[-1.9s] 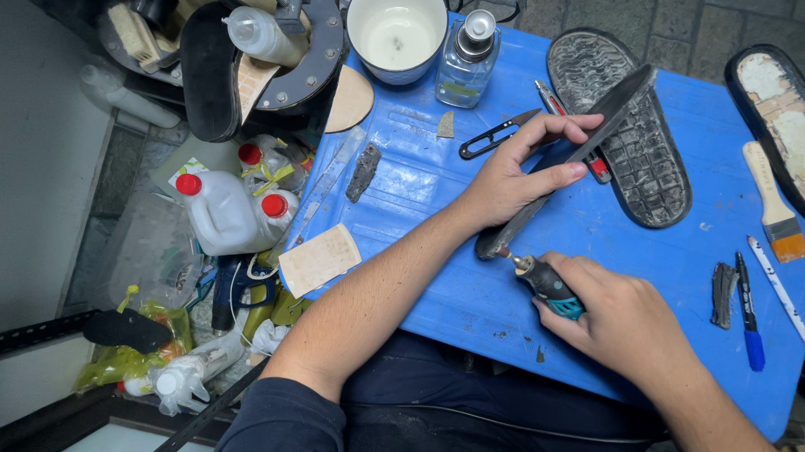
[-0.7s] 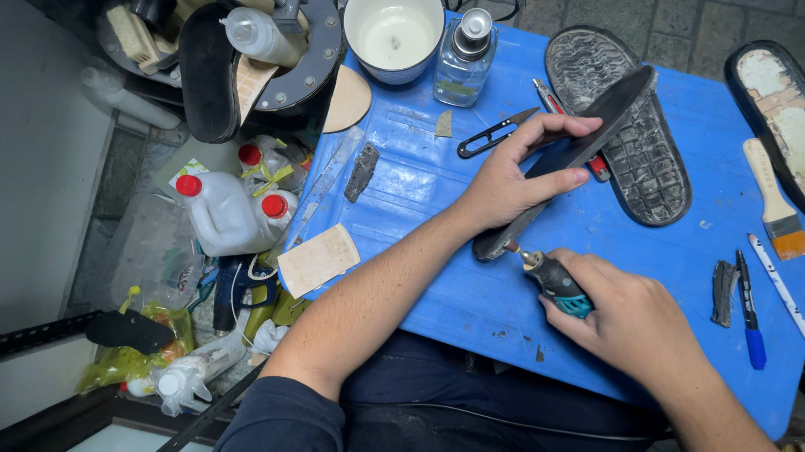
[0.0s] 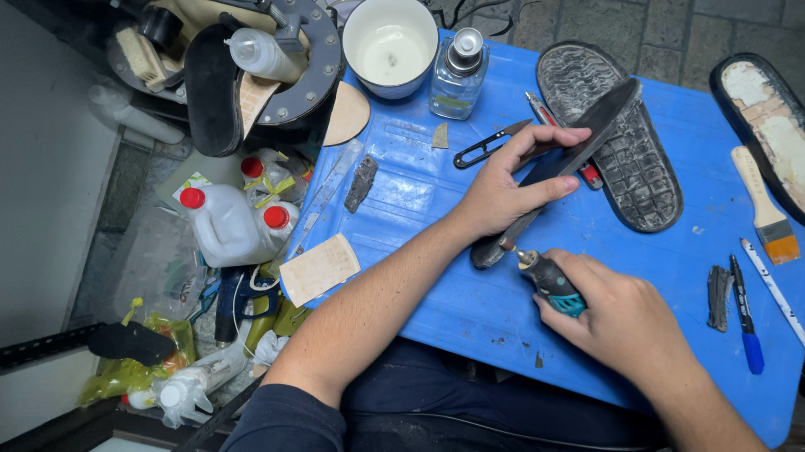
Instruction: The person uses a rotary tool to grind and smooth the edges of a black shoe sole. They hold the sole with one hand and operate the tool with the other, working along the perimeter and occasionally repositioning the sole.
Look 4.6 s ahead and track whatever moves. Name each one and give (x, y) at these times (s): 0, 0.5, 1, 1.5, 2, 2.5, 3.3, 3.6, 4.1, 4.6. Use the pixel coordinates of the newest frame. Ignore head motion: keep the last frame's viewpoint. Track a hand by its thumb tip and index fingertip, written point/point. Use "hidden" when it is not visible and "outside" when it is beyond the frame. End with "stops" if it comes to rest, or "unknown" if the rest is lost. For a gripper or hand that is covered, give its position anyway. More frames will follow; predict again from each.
smooth black shoe sole: (558, 169) (562, 168) (562, 168) (563, 168) (573, 174) (567, 165) (585, 132) (573, 126) (569, 125) (578, 132)
teal and black rotary tool: (567, 300) (569, 304) (563, 312) (567, 308) (656, 294) (664, 274) (664, 273) (666, 271) (626, 277) (611, 265)
left hand: (573, 186)/(575, 144) (573, 187)/(575, 142) (574, 186)/(576, 141) (572, 186)/(575, 143) (558, 187)/(584, 146) (586, 200)/(551, 143) (583, 160)/(586, 109) (569, 157)/(574, 104) (564, 153)/(571, 109) (572, 163)/(582, 121)
right hand: (540, 304)/(548, 258) (545, 310)/(550, 263) (540, 318)/(538, 273) (538, 312)/(544, 264) (614, 307)/(633, 251) (700, 246)/(659, 210) (703, 244)/(661, 207) (695, 247)/(666, 218) (584, 287)/(601, 232) (574, 271)/(593, 221)

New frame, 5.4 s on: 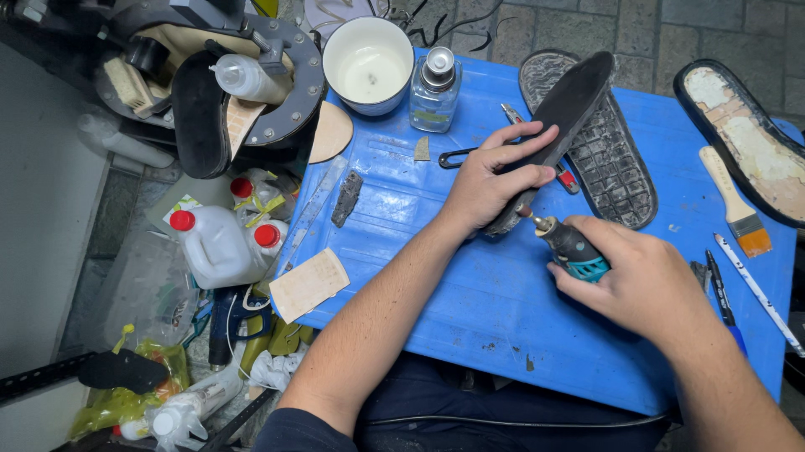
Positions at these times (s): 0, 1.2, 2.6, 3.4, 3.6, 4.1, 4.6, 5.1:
teal and black rotary tool: (587, 265) (585, 271) (590, 266) (577, 278) (570, 283) (571, 280) (575, 276) (576, 274)
right hand: (552, 274)/(564, 228) (553, 282)/(562, 237) (558, 274)/(571, 229) (547, 281)/(561, 238) stops

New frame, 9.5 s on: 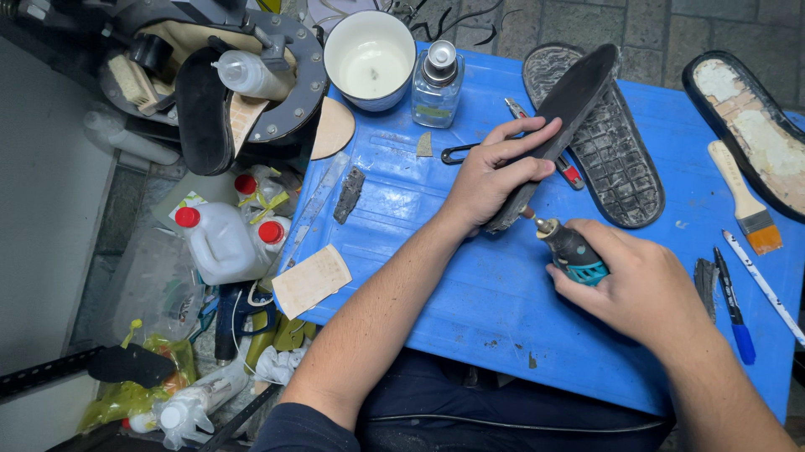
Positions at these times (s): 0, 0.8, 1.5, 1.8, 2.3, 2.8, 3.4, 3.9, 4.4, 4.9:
teal and black rotary tool: (586, 267) (577, 268) (581, 264) (578, 269) (570, 278) (567, 279) (575, 272) (569, 257) (565, 264) (572, 276)
left hand: (546, 167)/(557, 126) (547, 163)/(556, 126) (542, 165)/(552, 128) (541, 165)/(551, 127) (542, 163)/(553, 123) (542, 163)/(553, 124) (537, 160)/(549, 122) (526, 142)/(543, 108) (525, 143)/(542, 114) (540, 160)/(554, 125)
right hand: (553, 274)/(565, 230) (546, 273)/(559, 228) (547, 271)/(561, 225) (544, 276)/(558, 230) (541, 280)/(555, 236) (541, 282)/(553, 240) (544, 276)/(559, 232) (535, 264)/(550, 217) (535, 273)/(547, 228) (548, 282)/(558, 240)

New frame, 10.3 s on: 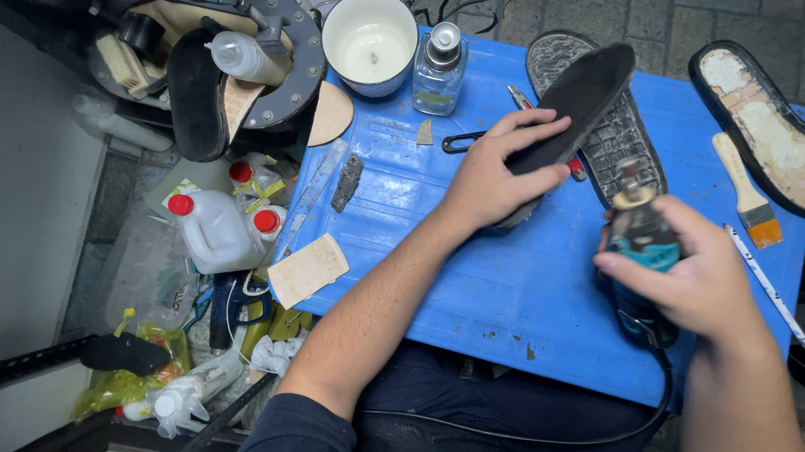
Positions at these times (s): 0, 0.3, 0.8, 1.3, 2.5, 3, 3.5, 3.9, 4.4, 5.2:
smooth black shoe sole: (561, 132) (544, 134) (540, 143) (548, 130) (530, 131) (525, 135) (526, 134) (517, 132) (526, 143) (595, 158)
teal and black rotary tool: (643, 256) (657, 231) (642, 236) (645, 232) (645, 241) (643, 241) (633, 240) (632, 232) (638, 225) (662, 220)
left hand: (562, 177)/(567, 125) (544, 212)/(550, 167) outside (577, 233)/(573, 201) (499, 164)/(500, 180) (536, 204)/(531, 195) (527, 203)/(508, 186) (527, 199)/(513, 193) (518, 230)/(505, 177) (623, 222)/(680, 183)
right hand: (610, 263)/(616, 224) (698, 198)/(665, 184) (676, 204)/(643, 192) (677, 193)/(644, 184) (666, 198)/(639, 179) (663, 198)/(637, 182) (657, 196)/(630, 179) (668, 200)/(635, 170) (684, 183)/(645, 154) (733, 189)/(672, 159)

